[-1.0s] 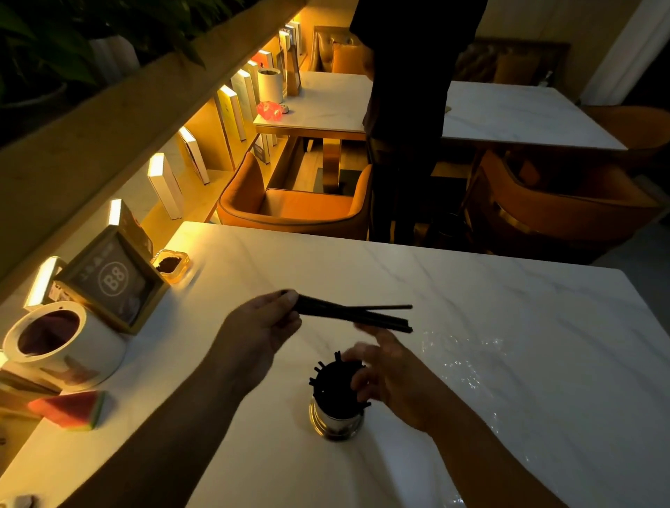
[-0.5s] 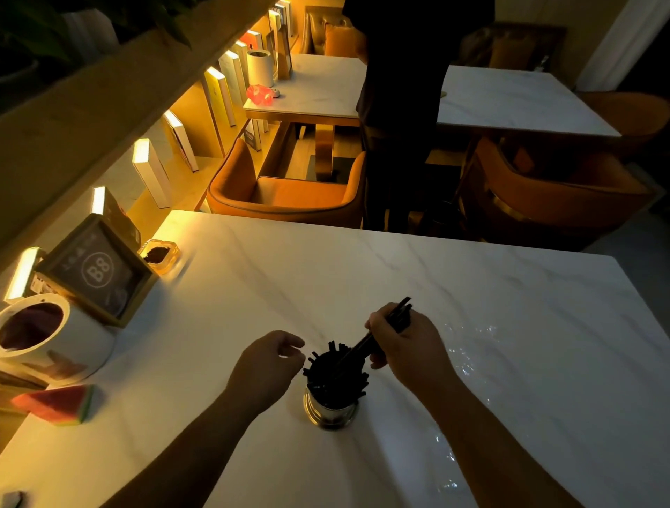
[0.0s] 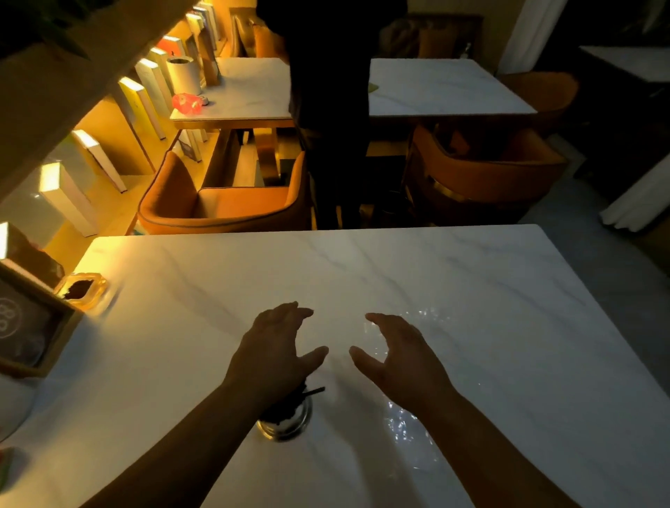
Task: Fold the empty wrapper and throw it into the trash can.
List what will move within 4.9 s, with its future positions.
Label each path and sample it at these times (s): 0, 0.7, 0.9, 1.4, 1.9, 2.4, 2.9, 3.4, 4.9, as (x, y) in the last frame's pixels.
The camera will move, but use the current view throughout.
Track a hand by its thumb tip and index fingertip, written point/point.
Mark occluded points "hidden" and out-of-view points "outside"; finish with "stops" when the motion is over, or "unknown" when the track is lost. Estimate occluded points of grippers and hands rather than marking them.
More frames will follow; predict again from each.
clear plastic wrapper: (410, 388) (410, 388) (419, 390) (414, 396) (444, 376) (487, 363) (496, 344) outside outside
left hand: (332, 348)/(315, 306) (420, 378)/(402, 335) (409, 393)/(383, 353) (391, 383)/(381, 380) (419, 362)/(393, 339) (450, 311)/(448, 308) (479, 352)/(453, 246) outside outside
right hand: (359, 349)/(373, 312) (472, 381)/(488, 350) (469, 386)/(484, 359) (477, 379)/(479, 380) (514, 357)/(514, 353) (589, 375)/(589, 358) (566, 400)/(550, 397) outside outside

